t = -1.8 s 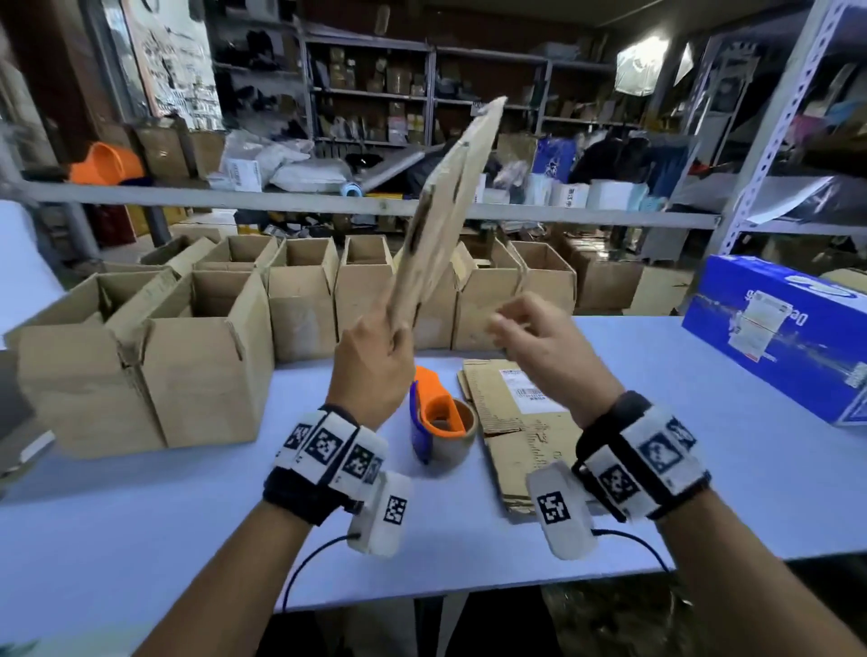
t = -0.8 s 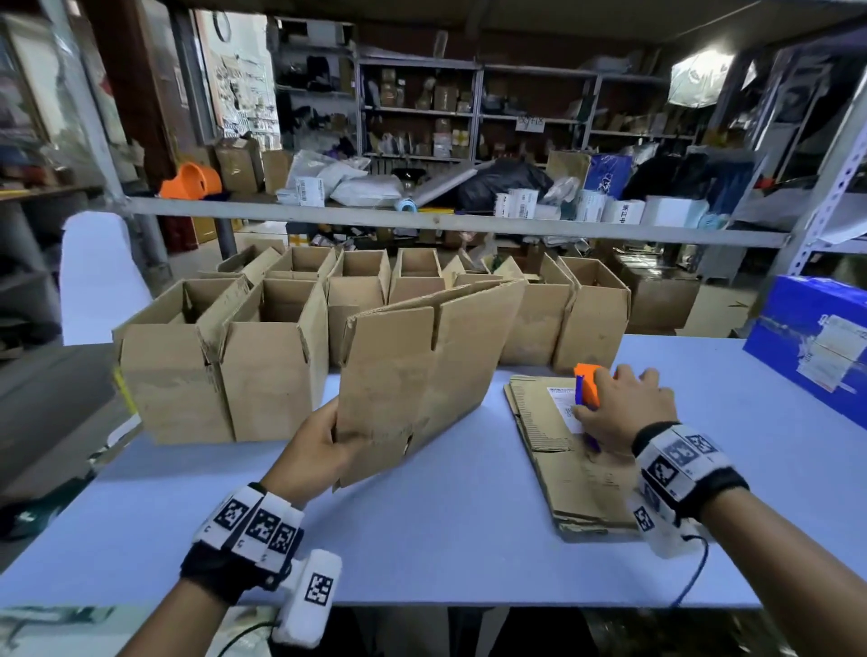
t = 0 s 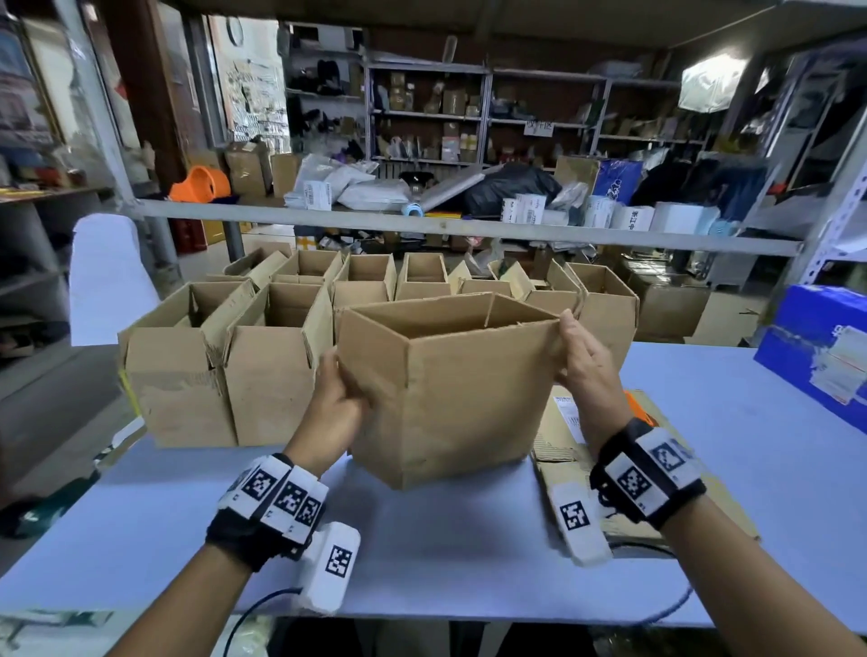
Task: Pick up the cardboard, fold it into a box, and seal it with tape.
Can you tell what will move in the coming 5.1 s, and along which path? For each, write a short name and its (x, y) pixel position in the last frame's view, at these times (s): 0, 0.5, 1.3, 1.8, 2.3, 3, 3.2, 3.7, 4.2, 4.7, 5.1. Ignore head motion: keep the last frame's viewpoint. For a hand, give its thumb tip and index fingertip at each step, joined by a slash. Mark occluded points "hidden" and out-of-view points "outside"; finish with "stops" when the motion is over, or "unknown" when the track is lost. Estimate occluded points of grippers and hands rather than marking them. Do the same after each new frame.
plain brown cardboard box: (450, 390) (458, 392) (455, 396) stops
orange and blue tape dispenser: (637, 409) (637, 409) (637, 409) (637, 409) (637, 409) (597, 356) (562, 269) (460, 301) (458, 298) (461, 298) (460, 292)
left hand: (366, 401)/(372, 355) (375, 324)/(401, 324) (398, 350)/(391, 296) (395, 350)/(417, 330) (395, 349)/(417, 333) (394, 349)/(418, 334) (398, 349)/(421, 334) (371, 293)/(420, 323) (392, 270)/(424, 301) (404, 290)/(427, 302) (402, 293)/(409, 313)
right hand: (561, 316)/(538, 335) (542, 333)/(516, 360) (514, 347)/(526, 305) (519, 351)/(504, 336) (518, 341)/(505, 336) (623, 355)/(617, 345) (584, 241)/(570, 249) (454, 258)/(458, 288) (453, 256)/(453, 285) (457, 256)/(460, 288) (456, 251)/(473, 288)

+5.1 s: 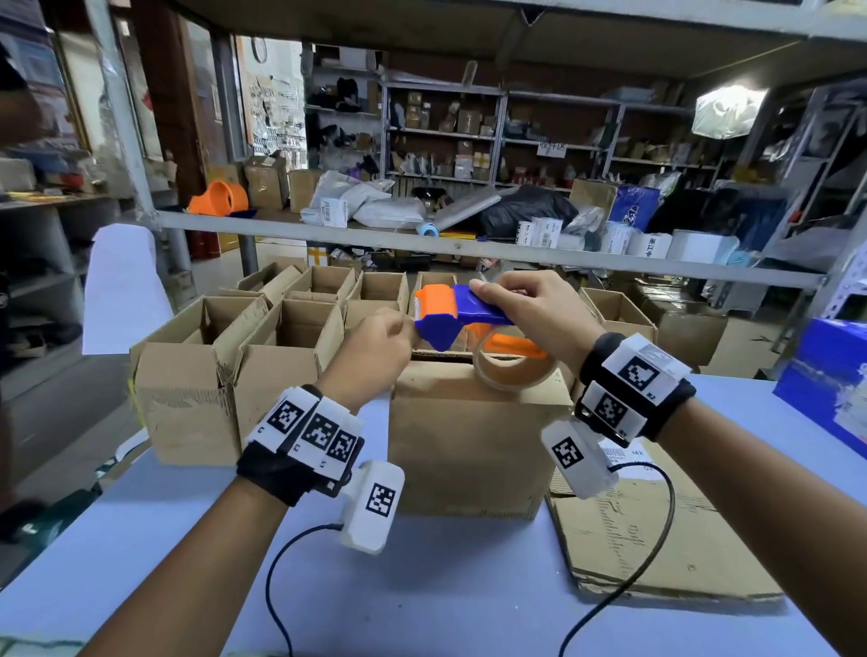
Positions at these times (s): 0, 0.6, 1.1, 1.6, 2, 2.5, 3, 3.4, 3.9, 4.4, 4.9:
orange and blue tape dispenser: (482, 326) (479, 308) (503, 310) (515, 315) (509, 312) (496, 330) (481, 340) (489, 341) (491, 340) (545, 341) (658, 391)
left hand: (419, 319)/(425, 340) (399, 300)/(435, 324) (365, 304)/(386, 328) (424, 379)/(378, 366) (416, 381)/(378, 364) (368, 353)/(378, 375) (375, 384)/(378, 408) (387, 386)/(386, 431) (413, 351)/(408, 341) stops
right hand: (475, 279)/(492, 317) (474, 262)/(493, 298) (493, 265)/(509, 300) (515, 266)/(510, 292) (508, 268)/(513, 302) (499, 288)/(508, 321) (479, 295)/(494, 324) (484, 295)/(501, 326) (482, 296)/(500, 324) (522, 306)/(546, 327) (633, 361)/(652, 374)

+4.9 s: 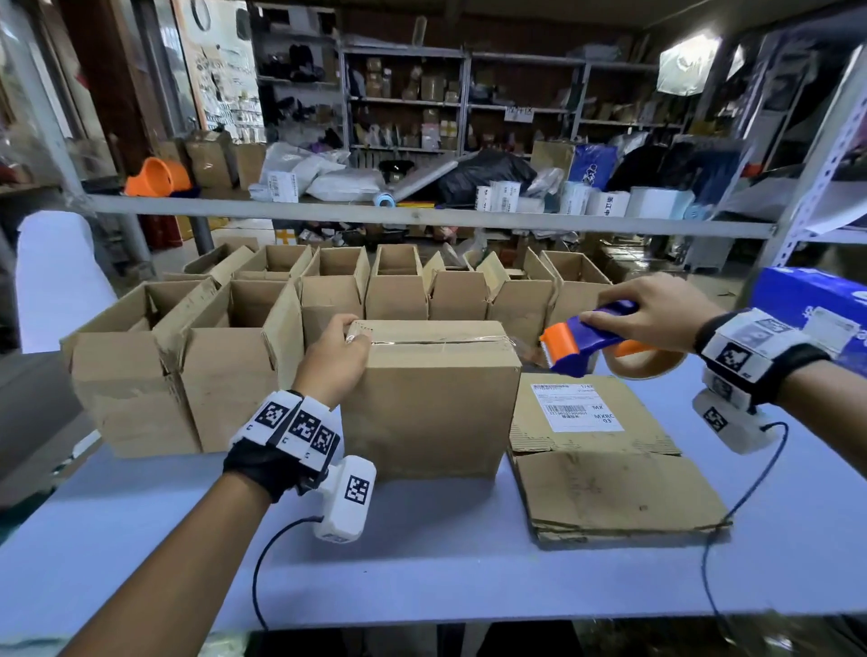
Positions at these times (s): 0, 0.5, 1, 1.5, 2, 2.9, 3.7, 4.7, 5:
plain brown cardboard box: (431, 400) (431, 399) (430, 400) (432, 398) (427, 401) (434, 406) (400, 394) (326, 367) (317, 366)
orange and blue tape dispenser: (603, 343) (562, 352) (552, 366) (567, 395) (603, 404) stops
left hand: (363, 329)/(361, 316) (363, 327)/(360, 316) (362, 331)/(361, 319) (364, 330)/(359, 317) (361, 332)/(355, 313) (373, 347)/(351, 314) (323, 480)/(363, 392) (308, 401)/(316, 327) (405, 409)/(407, 357)
right hand: (583, 317)/(602, 328) (528, 330)/(564, 335) (532, 342)/(573, 341) (563, 360)/(582, 345) (470, 338)/(456, 312) (523, 353)/(480, 374) (413, 454)/(450, 377) (352, 428)/(351, 388) (450, 383)/(477, 348)

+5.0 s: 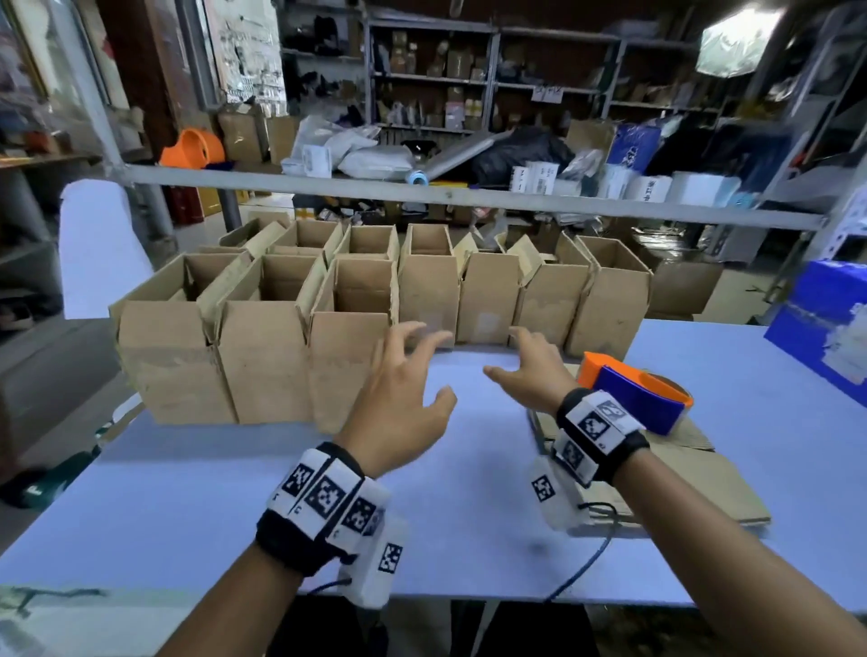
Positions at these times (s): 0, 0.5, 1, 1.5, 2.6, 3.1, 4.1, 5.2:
orange and blue tape dispenser: (635, 393) (624, 387) (638, 387) (649, 380) (717, 396) stops
cardboard box with white shipping label: (664, 454) (630, 443) (642, 434) (652, 431) (506, 293) (498, 300) (528, 351) (546, 374)
flattened cardboard with small white labels: hidden hidden hidden (587, 478) (601, 458) (666, 441) (781, 447) (781, 447)
left hand: (446, 388)/(449, 336) (566, 425)/(566, 423) (551, 424)/(546, 412) (592, 418)/(591, 416) (458, 329)/(494, 302) (455, 330)/(487, 305) (438, 300)/(423, 253) (485, 315)/(490, 327)
right hand: (485, 365)/(512, 331) (625, 427)/(646, 378) (625, 418)/(656, 381) (629, 409)/(660, 374) (536, 405)/(556, 352) (573, 444)/(566, 413) (616, 292)/(616, 300) (608, 319)/(599, 322)

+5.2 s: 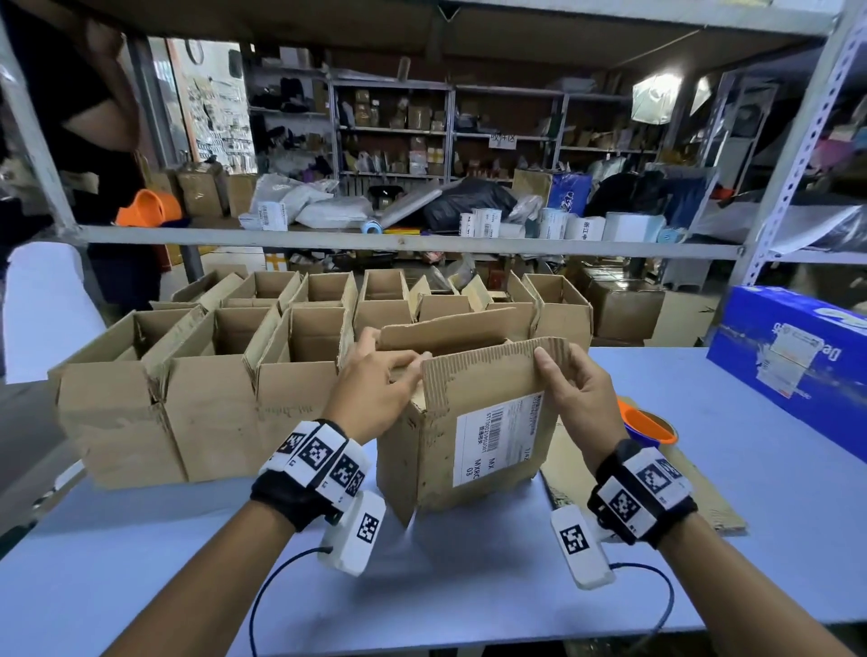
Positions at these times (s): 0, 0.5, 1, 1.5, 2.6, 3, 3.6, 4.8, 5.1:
orange and blue tape dispenser: (646, 424) (646, 424) (646, 424) (646, 424) (606, 422) (605, 415) (473, 309) (465, 318) (472, 316)
cardboard box with white shipping label: (471, 413) (465, 418) (462, 419) (460, 423) (459, 424) (457, 425) (475, 423) stops
left hand: (425, 357)/(432, 368) (441, 371)/(421, 335) (425, 366)/(412, 334) (419, 370)/(421, 346) (413, 365)/(425, 353) (412, 366)/(424, 353) (433, 369)/(445, 354) (395, 303)/(400, 317) (401, 303)/(406, 322)
right hand: (540, 355)/(533, 358) (517, 360)/(532, 328) (535, 369)/(529, 325) (530, 365)/(501, 347) (599, 414)/(617, 397) (606, 417)/(620, 404) (461, 260)/(469, 299) (447, 277)/(470, 309) (456, 277)/(479, 308)

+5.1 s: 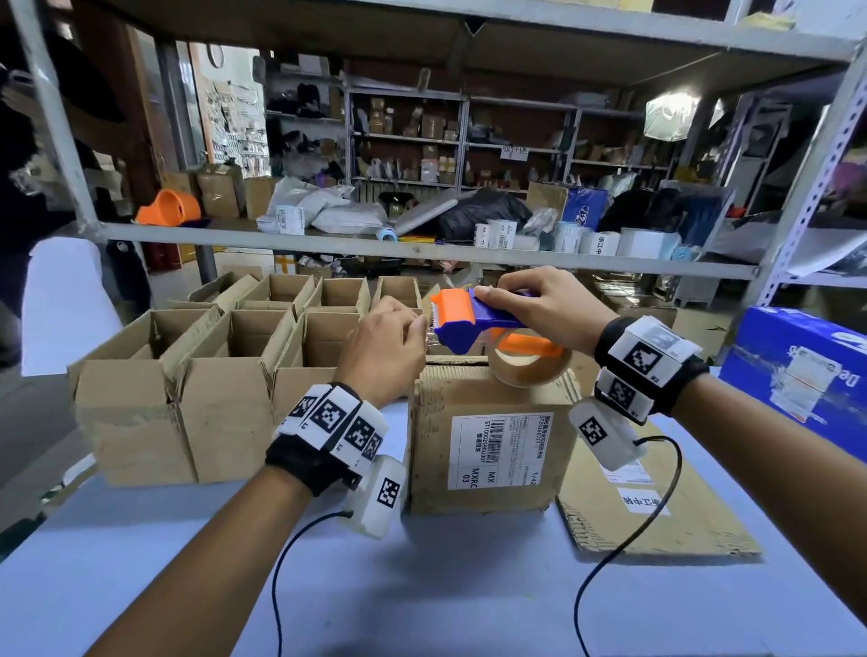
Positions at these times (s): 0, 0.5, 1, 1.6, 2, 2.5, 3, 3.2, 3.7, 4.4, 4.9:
orange and blue tape dispenser: (496, 329) (507, 322) (531, 309) (527, 326) (526, 330) (516, 335) (517, 335) (517, 336) (519, 337) (518, 335) (530, 346)
left hand: (421, 312)/(424, 331) (394, 307)/(395, 341) (384, 299)/(381, 334) (441, 385)/(390, 373) (371, 374)/(385, 396) (372, 386)/(383, 404) (391, 400)/(403, 413) (398, 400)/(406, 417) (406, 401)/(416, 413) (424, 360)/(421, 351) (427, 366)/(437, 344)
right hand: (478, 289)/(498, 320) (487, 281)/(505, 311) (518, 267)/(523, 294) (520, 280)/(508, 304) (521, 291)/(510, 311) (509, 291)/(503, 318) (510, 292)/(501, 316) (508, 293)/(503, 319) (509, 292)/(507, 322) (509, 292)/(508, 324) (500, 308)/(531, 334)

